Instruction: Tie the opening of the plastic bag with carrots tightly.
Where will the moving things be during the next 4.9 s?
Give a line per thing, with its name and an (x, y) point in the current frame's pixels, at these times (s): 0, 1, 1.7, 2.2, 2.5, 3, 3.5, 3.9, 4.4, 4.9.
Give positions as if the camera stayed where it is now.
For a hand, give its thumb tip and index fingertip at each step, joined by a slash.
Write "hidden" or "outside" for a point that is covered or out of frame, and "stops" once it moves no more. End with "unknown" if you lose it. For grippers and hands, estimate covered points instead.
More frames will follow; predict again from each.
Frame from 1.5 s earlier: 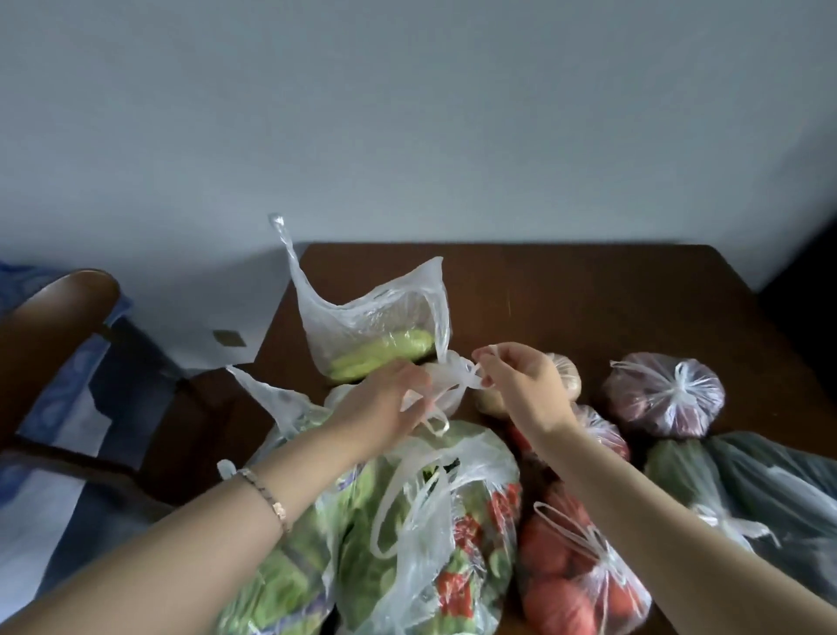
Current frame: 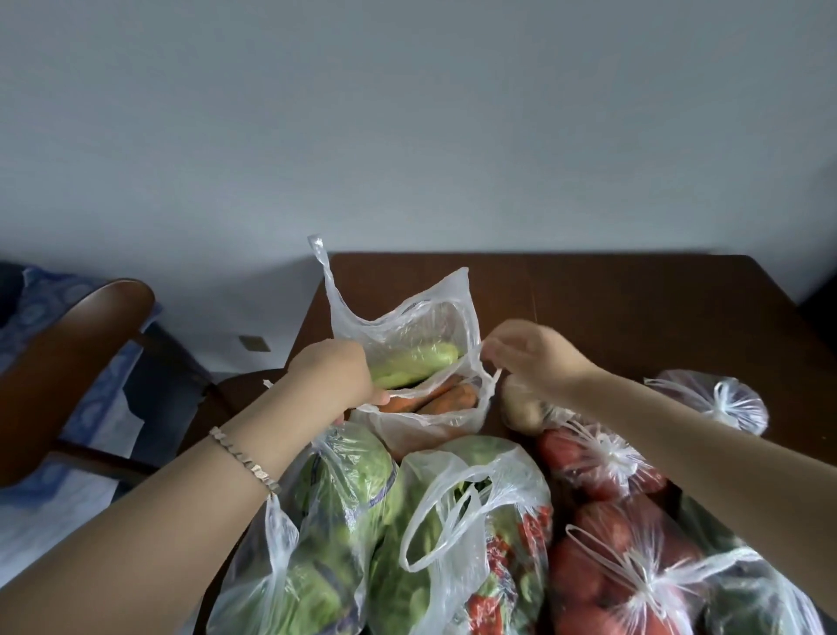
plastic bag of carrots: (421, 408) (438, 412) (432, 411) (430, 410) (423, 399) (422, 394) (426, 408) (415, 415) (430, 410) (420, 413)
left hand: (388, 392)/(347, 391) (463, 377)/(448, 369) (443, 368)/(444, 377) (426, 374)/(426, 378) (363, 377)/(378, 371) (406, 370)/(422, 387) (413, 360)/(453, 374) (434, 342)/(447, 374) (439, 384)/(434, 393) (427, 386)/(423, 391)
right hand: (483, 340)/(489, 369) (445, 379)/(428, 403) (447, 390)/(436, 389) (456, 368)/(451, 388) (488, 360)/(490, 374) (465, 346)/(464, 372) (430, 393)/(422, 402) (419, 396)/(423, 401) (434, 391)/(428, 404) (421, 382)/(444, 377)

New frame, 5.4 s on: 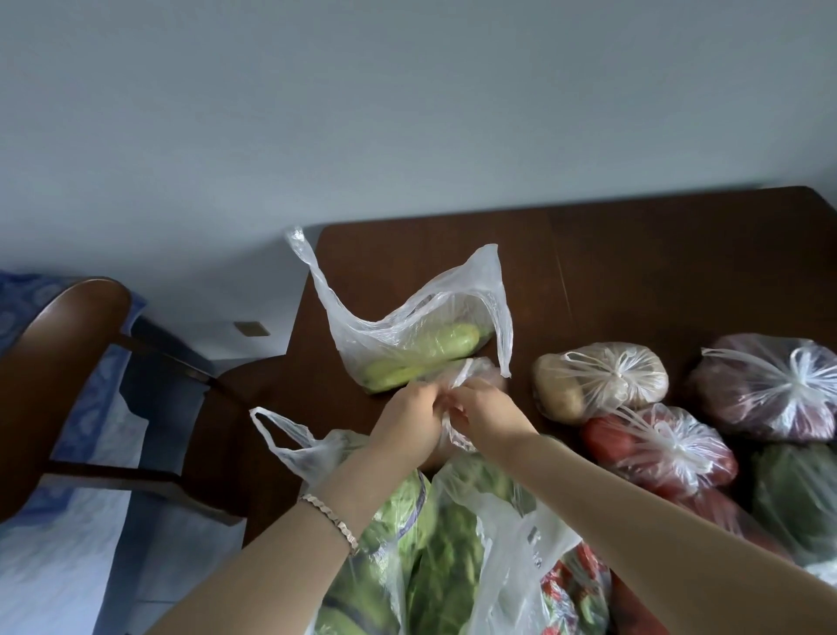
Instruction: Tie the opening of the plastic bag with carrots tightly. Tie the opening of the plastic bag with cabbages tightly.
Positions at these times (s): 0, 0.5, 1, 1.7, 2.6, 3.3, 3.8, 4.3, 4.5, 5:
plastic bag of carrots: (451, 426) (451, 424) (448, 426) (457, 426) (475, 446) stops
red-printed plastic bag of leafy greens: (504, 553) (504, 553) (504, 553) (504, 553) (525, 613) (528, 624) outside (517, 628) stops
left hand: (446, 391)/(444, 399) (444, 388)/(446, 397) (448, 393)/(455, 410) (433, 388)/(430, 378) (514, 502)/(509, 515) (515, 447)/(549, 468) (570, 508)/(571, 517) (585, 522)/(563, 581) (577, 540)/(572, 538) (574, 551)/(575, 557)
right hand: (450, 405)/(444, 397) (452, 408)/(455, 398) (454, 408)/(466, 418) (479, 414)/(474, 412) (642, 407)/(671, 439) (573, 430)/(559, 435) (562, 524)/(543, 530) (548, 487)/(555, 509) (537, 504)/(536, 496) (550, 562)/(573, 558)

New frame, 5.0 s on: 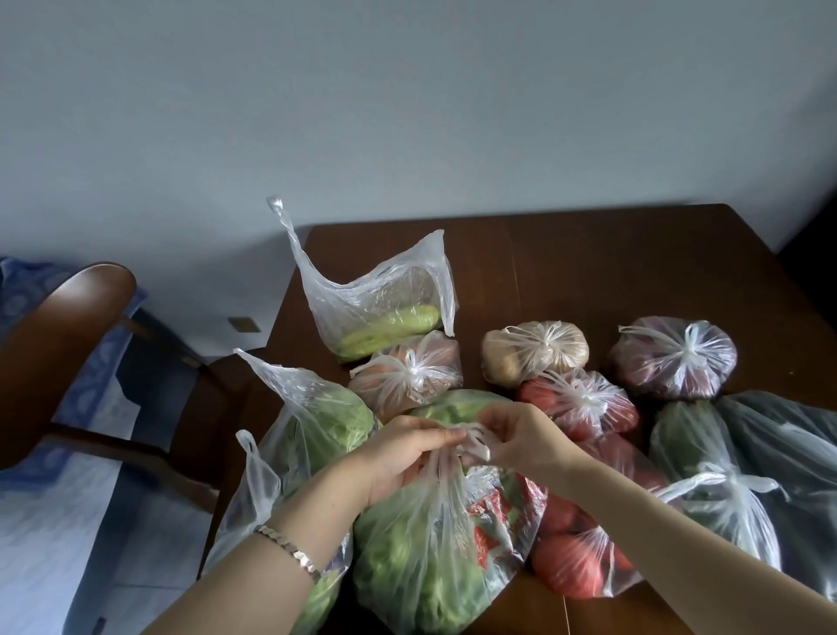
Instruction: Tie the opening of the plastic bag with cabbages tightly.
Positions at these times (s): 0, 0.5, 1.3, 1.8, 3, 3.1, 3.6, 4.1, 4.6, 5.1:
left hand: (473, 442)/(475, 447) (459, 436)/(445, 462) (433, 411)/(448, 408) (483, 430)/(487, 444) (461, 403)/(443, 414) (471, 432)/(445, 404) (441, 429)/(427, 431) (469, 452)/(468, 455) (466, 453)/(458, 455) (468, 452)/(461, 456)
right hand: (457, 453)/(471, 444) (496, 409)/(494, 428) (483, 400)/(468, 397) (469, 394)/(460, 390) (452, 450)/(453, 470) (457, 453)/(455, 469) (461, 443)/(458, 452) (472, 444)/(463, 461) (465, 460)/(465, 430) (466, 458)/(459, 453)

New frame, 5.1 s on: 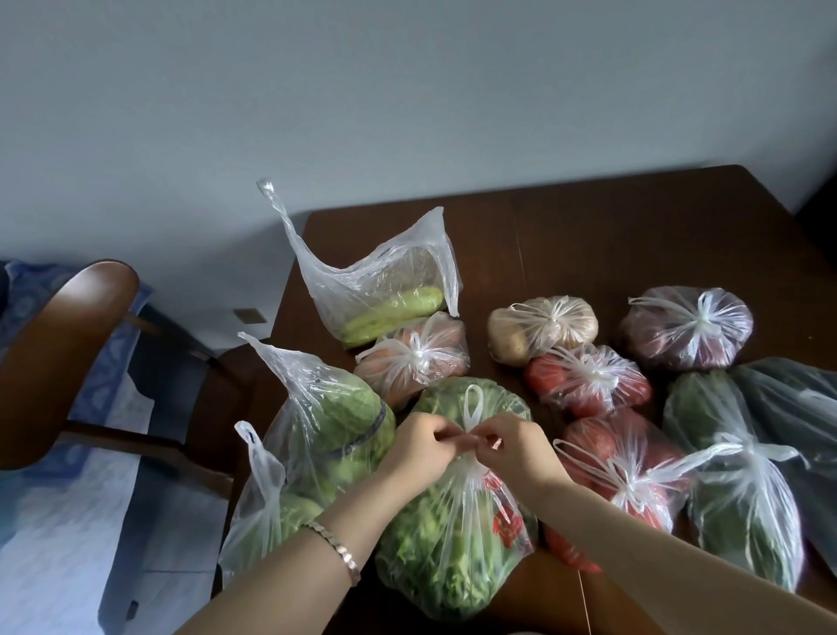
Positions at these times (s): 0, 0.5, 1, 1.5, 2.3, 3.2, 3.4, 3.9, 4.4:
plastic bag of cabbages: (307, 471) (307, 471) (307, 471) (307, 471) (307, 471) (282, 501) (257, 476) (274, 472) (287, 486)
left hand: (477, 433)/(470, 437) (469, 431)/(471, 435) (472, 431)/(476, 439) (467, 437)/(465, 459) (293, 390)/(267, 382) (223, 350)/(221, 381) (190, 319)/(187, 343) (272, 363)/(272, 363) (305, 401)/(287, 399)
right hand: (476, 439)/(468, 435) (479, 449)/(491, 436) (477, 455)/(474, 453) (481, 458)/(493, 471) (355, 380)/(363, 361) (318, 394)/(325, 402) (309, 401)/(328, 424) (309, 321)/(290, 359) (293, 397)/(276, 403)

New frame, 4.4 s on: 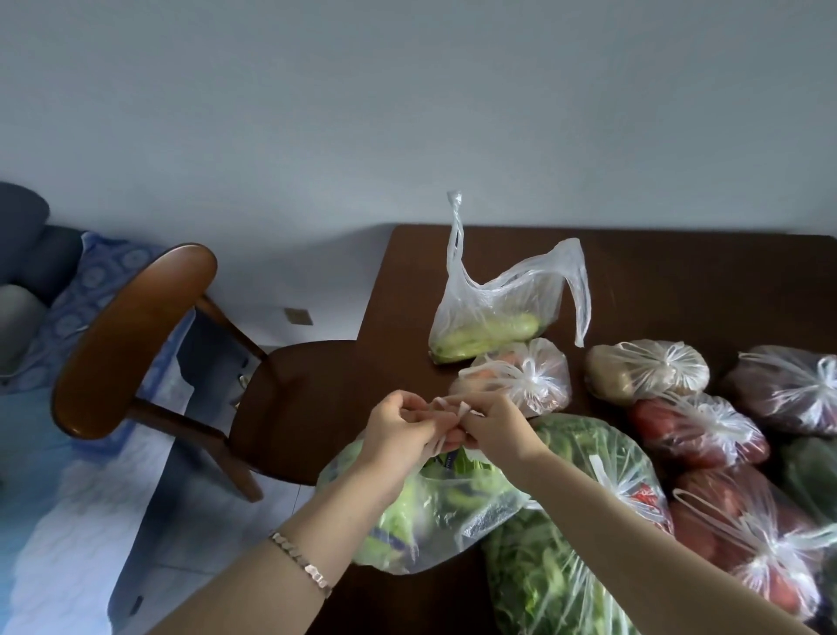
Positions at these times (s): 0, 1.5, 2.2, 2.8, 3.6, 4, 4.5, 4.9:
plastic bag of cabbages: (425, 498) (421, 493) (423, 494) (418, 492) (420, 492) (412, 490) stops
left hand: (463, 412)/(441, 407) (438, 419)/(438, 427) (319, 399)/(316, 391) (406, 457)/(416, 456) (410, 394)/(414, 401) (410, 416)/(432, 432) (410, 391)/(433, 412) (415, 400)/(424, 400)
right hand: (441, 407)/(427, 410) (446, 421)/(449, 431) (475, 503)/(496, 526) (459, 472)/(476, 488) (445, 477)/(448, 501) (450, 386)/(439, 396) (422, 413)/(413, 433) (415, 431)/(409, 447)

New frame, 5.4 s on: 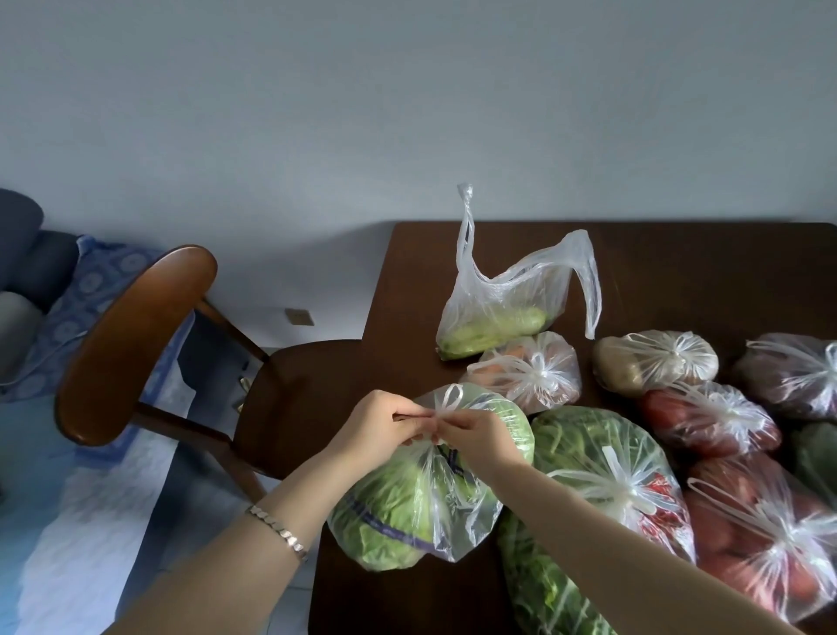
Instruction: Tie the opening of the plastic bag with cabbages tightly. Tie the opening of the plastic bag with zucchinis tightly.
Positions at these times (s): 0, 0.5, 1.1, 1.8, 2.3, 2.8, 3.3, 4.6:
plastic bag of cabbages: (425, 482) (429, 485) (433, 487) (429, 488) (428, 492) (429, 484) (463, 461) (463, 461)
plastic bag of zucchinis: (498, 312) (498, 312) (498, 312) (498, 312) (498, 312) (498, 312) (520, 304) (540, 314)
left hand: (437, 421)/(444, 413) (443, 434)/(445, 444) (437, 431)/(437, 432) (444, 433)/(449, 438) (430, 429)/(436, 436) (428, 397)/(438, 398) (495, 225)/(494, 245) (569, 303)/(555, 314)
right hand: (428, 419)/(428, 438) (432, 417)/(428, 424) (434, 433)/(429, 418) (440, 456)/(426, 442) (432, 454)/(447, 454) (466, 429)/(467, 432) (582, 292)/(592, 300) (569, 297)/(563, 314)

